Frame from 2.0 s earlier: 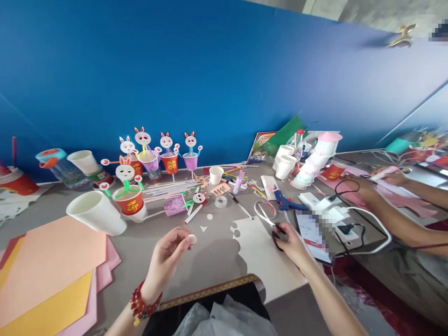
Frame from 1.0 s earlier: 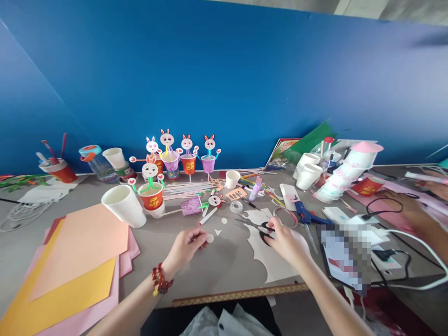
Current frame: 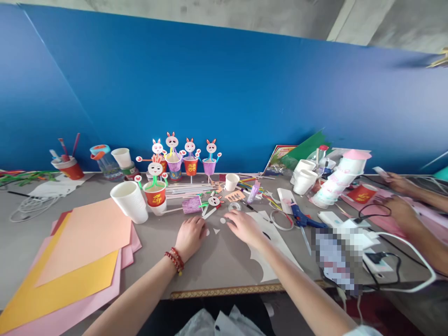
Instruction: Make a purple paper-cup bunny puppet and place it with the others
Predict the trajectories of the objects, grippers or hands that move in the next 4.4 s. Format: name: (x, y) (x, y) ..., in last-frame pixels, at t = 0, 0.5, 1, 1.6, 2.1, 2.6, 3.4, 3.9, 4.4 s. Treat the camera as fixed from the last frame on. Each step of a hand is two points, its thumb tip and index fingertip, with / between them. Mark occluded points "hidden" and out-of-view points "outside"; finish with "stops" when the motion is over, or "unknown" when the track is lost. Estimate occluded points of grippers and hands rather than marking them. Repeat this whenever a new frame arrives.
small white paper circle: (223, 220) (224, 228) (223, 234) stops
white marker with red end: (209, 214) (209, 214) (209, 214) (209, 214) (209, 214) (212, 213) (265, 215) (264, 225) (255, 227)
red marker cap: (218, 206) (218, 206) (218, 206) (218, 206) (218, 206) (220, 216) (226, 244) (223, 219) hidden
left hand: (205, 228)/(206, 229) (206, 234)/(205, 234) (206, 235)/(206, 234) (206, 236)/(206, 235) (206, 226)/(206, 230) (197, 217)/(199, 218) (220, 240)/(213, 262) (222, 220)/(220, 218) (214, 240)/(217, 240)
right hand: (230, 223)/(225, 221) (227, 230)/(226, 228) (226, 235)/(226, 232) (250, 218)/(248, 219) (239, 209)/(234, 209) (220, 217)/(218, 214) (264, 206)/(267, 224) (243, 219)/(241, 218) (239, 225)/(241, 226)

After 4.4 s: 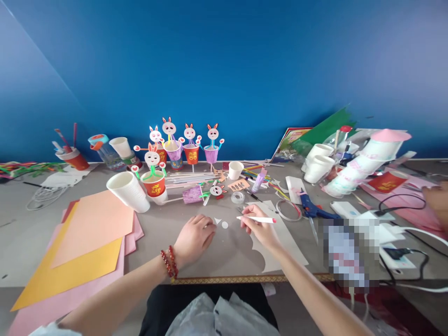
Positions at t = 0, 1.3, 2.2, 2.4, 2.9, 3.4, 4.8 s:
white marker with red end: (258, 219) (241, 216) stops
left hand: (214, 231)/(217, 230) (226, 243)/(228, 229) stops
right hand: (241, 216)/(243, 217) (233, 218)/(235, 223) stops

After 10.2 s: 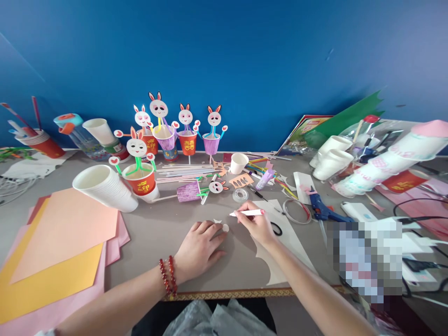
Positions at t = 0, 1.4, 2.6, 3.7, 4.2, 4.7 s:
white marker with red end: (248, 213) (253, 211) (245, 224) stops
right hand: (236, 211)/(241, 218) (240, 210)/(246, 217) (233, 223)/(236, 230) stops

